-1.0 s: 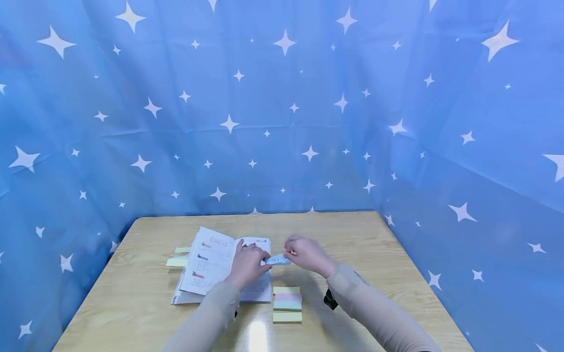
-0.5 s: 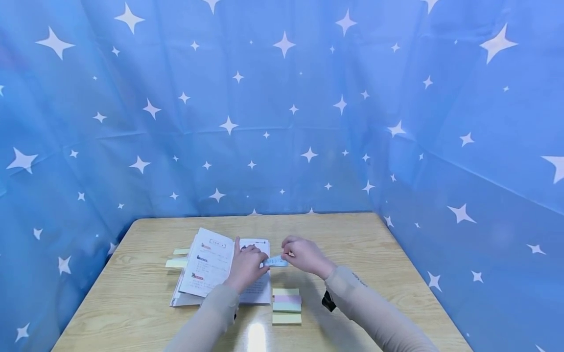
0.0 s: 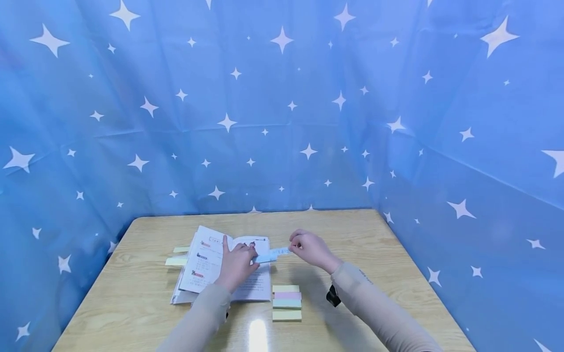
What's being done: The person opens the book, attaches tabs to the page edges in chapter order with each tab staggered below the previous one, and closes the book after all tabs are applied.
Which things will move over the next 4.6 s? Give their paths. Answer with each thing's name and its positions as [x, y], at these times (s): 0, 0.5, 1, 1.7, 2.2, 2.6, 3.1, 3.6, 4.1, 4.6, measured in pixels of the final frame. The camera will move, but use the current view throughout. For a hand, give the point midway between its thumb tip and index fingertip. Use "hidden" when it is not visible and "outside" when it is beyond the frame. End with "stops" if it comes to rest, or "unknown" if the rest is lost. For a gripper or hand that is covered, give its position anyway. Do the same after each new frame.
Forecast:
blue sticky tab with writing: [279, 252] [286, 241] [288, 242] [289, 247] [288, 248] [288, 251] [284, 260] [274, 275] [274, 282] [274, 283]
blue sticky tab pad: [265, 258] [278, 273] [288, 311] [289, 326] [290, 313] [292, 302] stops
bunch of pastel sticky tab pads: [286, 302] [286, 302] [286, 302] [286, 302] [289, 295] [290, 285] stops
left hand: [265, 262] [276, 275] [289, 312] [287, 334] [289, 319] [291, 306] [292, 302] [267, 276] [270, 284] [270, 292]
right hand: [296, 250] [304, 241] [305, 243] [305, 247] [305, 249] [304, 251] [303, 262] [291, 275] [291, 281] [291, 282]

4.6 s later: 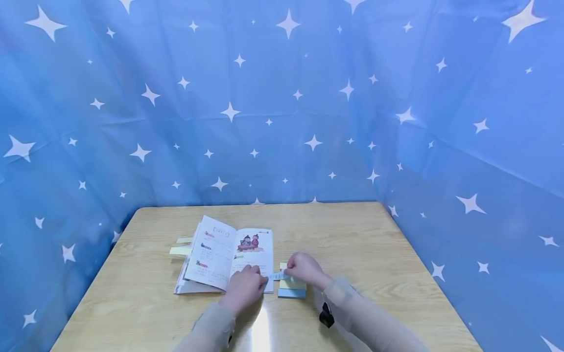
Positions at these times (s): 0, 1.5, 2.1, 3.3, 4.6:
left hand: [274, 285] [273, 284] [276, 283] [274, 282] [220, 298]
right hand: [294, 275] [277, 308] [275, 304] [277, 305] [244, 303]

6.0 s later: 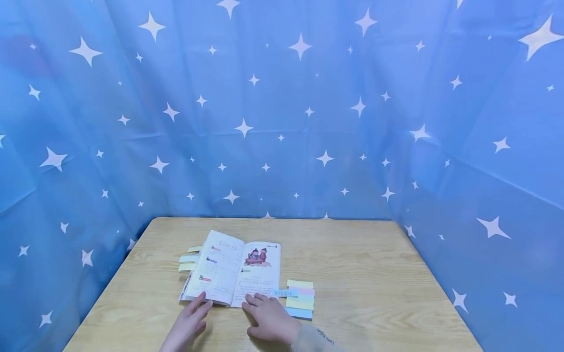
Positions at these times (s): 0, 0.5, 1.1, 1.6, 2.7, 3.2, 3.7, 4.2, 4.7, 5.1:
book with pink cover: [237, 272] [237, 270] [238, 268] [242, 268] [252, 270] [255, 269] [255, 272] [255, 273] [251, 271] [242, 267]
blue sticky tab with writing: [286, 293] [286, 293] [286, 293] [286, 293] [286, 293] [286, 293] [286, 293] [286, 293] [285, 290] [275, 285]
left hand: [214, 297] [205, 286] [202, 269] [219, 274] [249, 274] [264, 286] [269, 291] [273, 300] [269, 286] [259, 281]

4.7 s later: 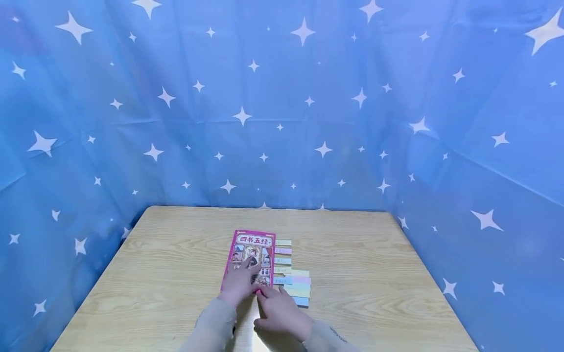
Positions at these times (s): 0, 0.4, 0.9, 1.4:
blue sticky tab with writing: [283, 281] [273, 275] stops
left hand: [267, 277] [257, 272] stops
right hand: [262, 309] [254, 305] stops

